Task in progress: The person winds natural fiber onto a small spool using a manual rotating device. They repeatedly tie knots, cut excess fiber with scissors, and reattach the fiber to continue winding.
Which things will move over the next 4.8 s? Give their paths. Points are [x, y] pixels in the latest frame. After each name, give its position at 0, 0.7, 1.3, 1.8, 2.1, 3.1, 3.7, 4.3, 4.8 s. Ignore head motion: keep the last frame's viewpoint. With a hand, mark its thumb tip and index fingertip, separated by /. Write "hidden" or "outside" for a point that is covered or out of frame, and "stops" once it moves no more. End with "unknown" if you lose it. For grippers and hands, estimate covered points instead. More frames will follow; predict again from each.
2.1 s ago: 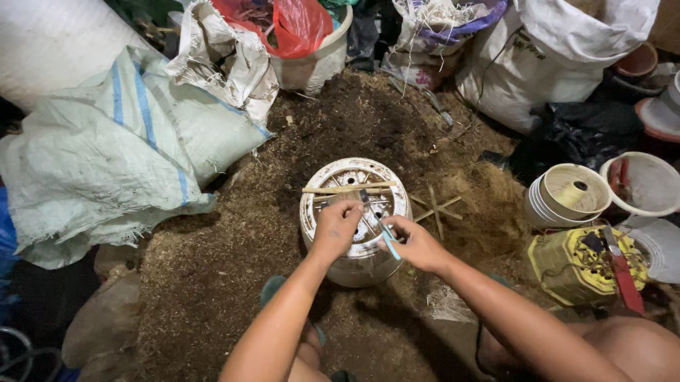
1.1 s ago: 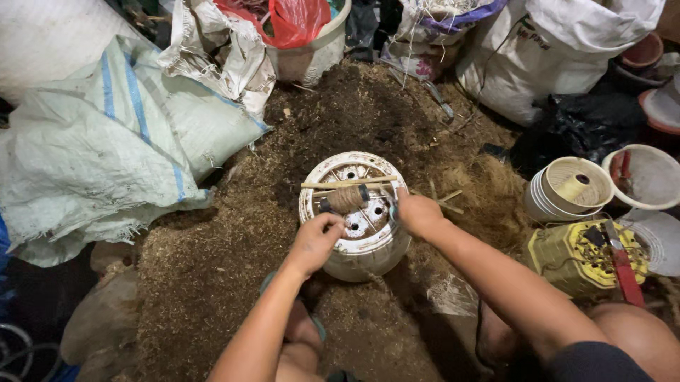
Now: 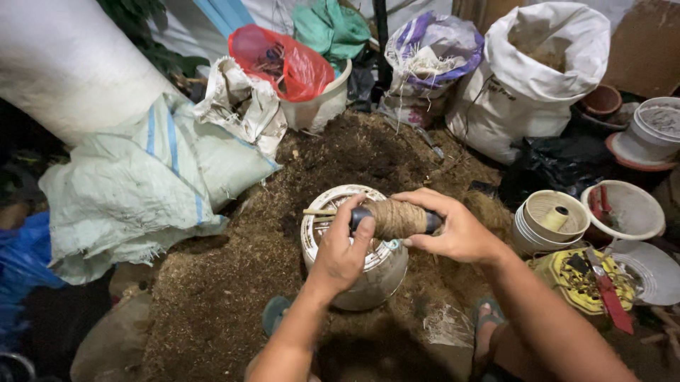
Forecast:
spool of brown twine: [394, 220] [371, 208] [382, 226] [392, 249] [373, 221] [373, 230] [365, 217] [353, 224] [351, 219]
left hand: [367, 222]/[362, 200] [342, 209]/[341, 210] [348, 223]/[353, 225] [364, 229]/[361, 234] [339, 219]/[344, 224] [351, 223]/[345, 227] [340, 216]/[335, 218] [319, 220]/[326, 226] [321, 219]/[322, 224]
right hand: [406, 244]/[391, 200] [381, 252]/[382, 254] [385, 257]/[378, 249] [413, 222]/[407, 224] [382, 246]/[371, 246] [401, 241]/[398, 238] [389, 267]/[383, 266] [378, 276]/[371, 275] [376, 283]/[373, 279]

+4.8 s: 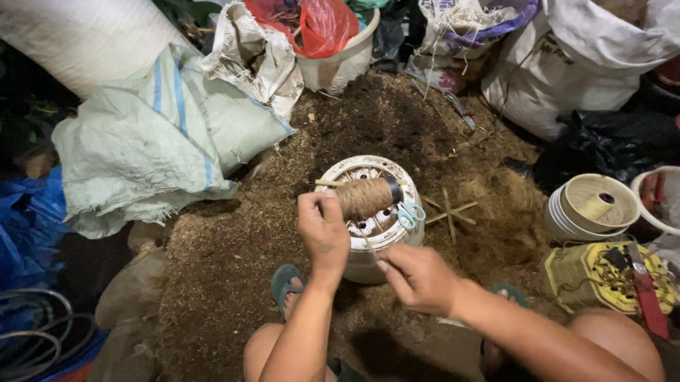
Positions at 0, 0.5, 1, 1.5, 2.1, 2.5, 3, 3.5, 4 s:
spool of brown twine: [362, 198] [453, 259] [382, 200] [468, 274] [380, 197] [457, 273] [383, 202] [444, 258] [385, 190]
left hand: [329, 193]/[331, 199] [403, 242]/[400, 234] [360, 202]/[350, 191] [407, 258]/[405, 250] [360, 201]/[351, 193] [394, 246]/[397, 242] [341, 198]/[350, 192] [399, 239]/[399, 237] [344, 202]/[357, 206]
right hand: [385, 266]/[382, 262] [435, 200]/[430, 197] [393, 264]/[386, 260] [433, 213]/[425, 212] [400, 256]/[397, 252] [429, 211]/[423, 209] [387, 257]/[389, 257] [444, 221]/[439, 216] [399, 244]/[398, 247]

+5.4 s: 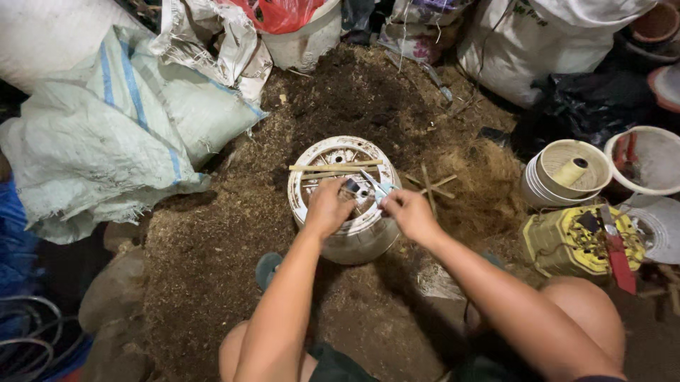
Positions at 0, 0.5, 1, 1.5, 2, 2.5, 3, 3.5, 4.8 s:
light blue-handled scissors: [378, 188] [378, 188] [378, 188] [376, 195] [371, 218] [361, 206] [371, 200] [379, 194] [379, 194]
spool of brown twine: [339, 193] [327, 204] [341, 214] stops
left hand: [356, 204]/[346, 179] [363, 207]/[361, 173] [364, 194]/[364, 192] [347, 187]/[350, 188] [341, 182]/[345, 180] [347, 186]/[350, 186] [341, 193]/[342, 193] [336, 188]/[335, 193] [374, 200]/[371, 191]
right hand: [384, 202]/[382, 205] [380, 199]/[379, 204] [381, 186]/[379, 195] [380, 207]/[386, 193] [368, 222]/[366, 208] [361, 213]/[359, 198] [375, 196]/[377, 198] [646, 179]/[647, 179] [385, 188]/[384, 189]

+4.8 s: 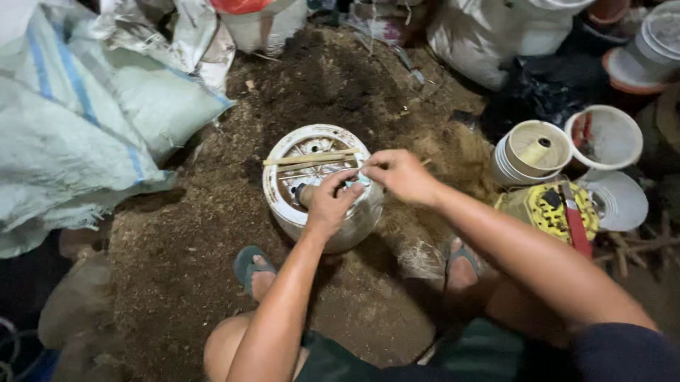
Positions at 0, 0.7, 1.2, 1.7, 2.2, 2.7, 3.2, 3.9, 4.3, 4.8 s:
left hand: [356, 184]/[353, 175] [328, 174]/[332, 177] [340, 178]/[346, 172] [332, 175]/[332, 166] [349, 180]/[352, 172] [358, 183]/[355, 174] stops
right hand: [367, 171]/[366, 172] [656, 119]/[648, 126] outside [465, 312]/[467, 310] [387, 197]/[378, 187] [367, 189]/[363, 182] [368, 181]/[365, 176] [367, 177]/[361, 170] [365, 187]/[363, 169] [365, 177]/[363, 174]

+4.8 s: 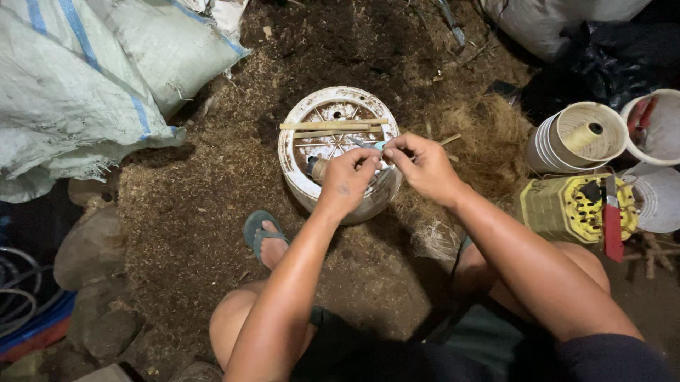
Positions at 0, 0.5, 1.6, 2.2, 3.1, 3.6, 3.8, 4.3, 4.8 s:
left hand: [376, 160]/[378, 154] [373, 159]/[377, 154] [372, 160]/[371, 149] [356, 150]/[357, 159] [342, 138]/[347, 145] [366, 154]/[369, 149] [371, 156]/[371, 153] [364, 150]/[365, 152] [359, 148]/[358, 144]
right hand: [388, 155]/[386, 150] [386, 153]/[383, 150] [382, 156]/[377, 147] [375, 146]/[380, 145] [378, 150]/[380, 146] [376, 151]/[378, 152] [374, 150]/[379, 151] [369, 154]/[367, 152] [368, 154]/[368, 153]

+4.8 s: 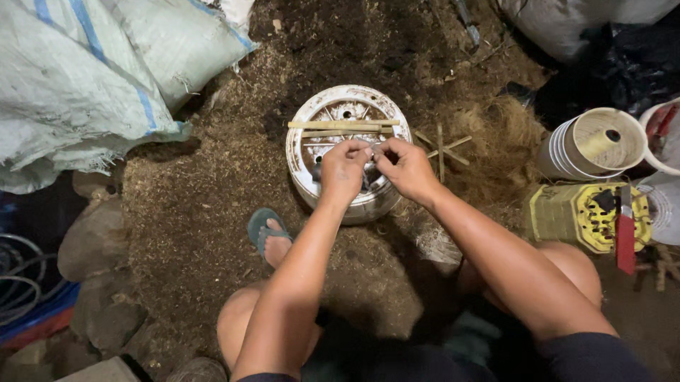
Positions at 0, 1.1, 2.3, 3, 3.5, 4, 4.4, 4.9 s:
left hand: [367, 150]/[367, 145] [368, 153]/[372, 157] [368, 155]/[375, 149] [369, 162]/[382, 146] [378, 156]/[379, 148] [376, 155]/[379, 154] [378, 163]/[380, 164] [374, 145]/[363, 161]
right hand: [377, 157]/[377, 155] [380, 154]/[379, 148] [392, 137]/[394, 137] [399, 131]/[398, 134] [394, 135]/[393, 139] [396, 144]/[398, 147] [394, 164]/[397, 167] [381, 166]/[386, 180]

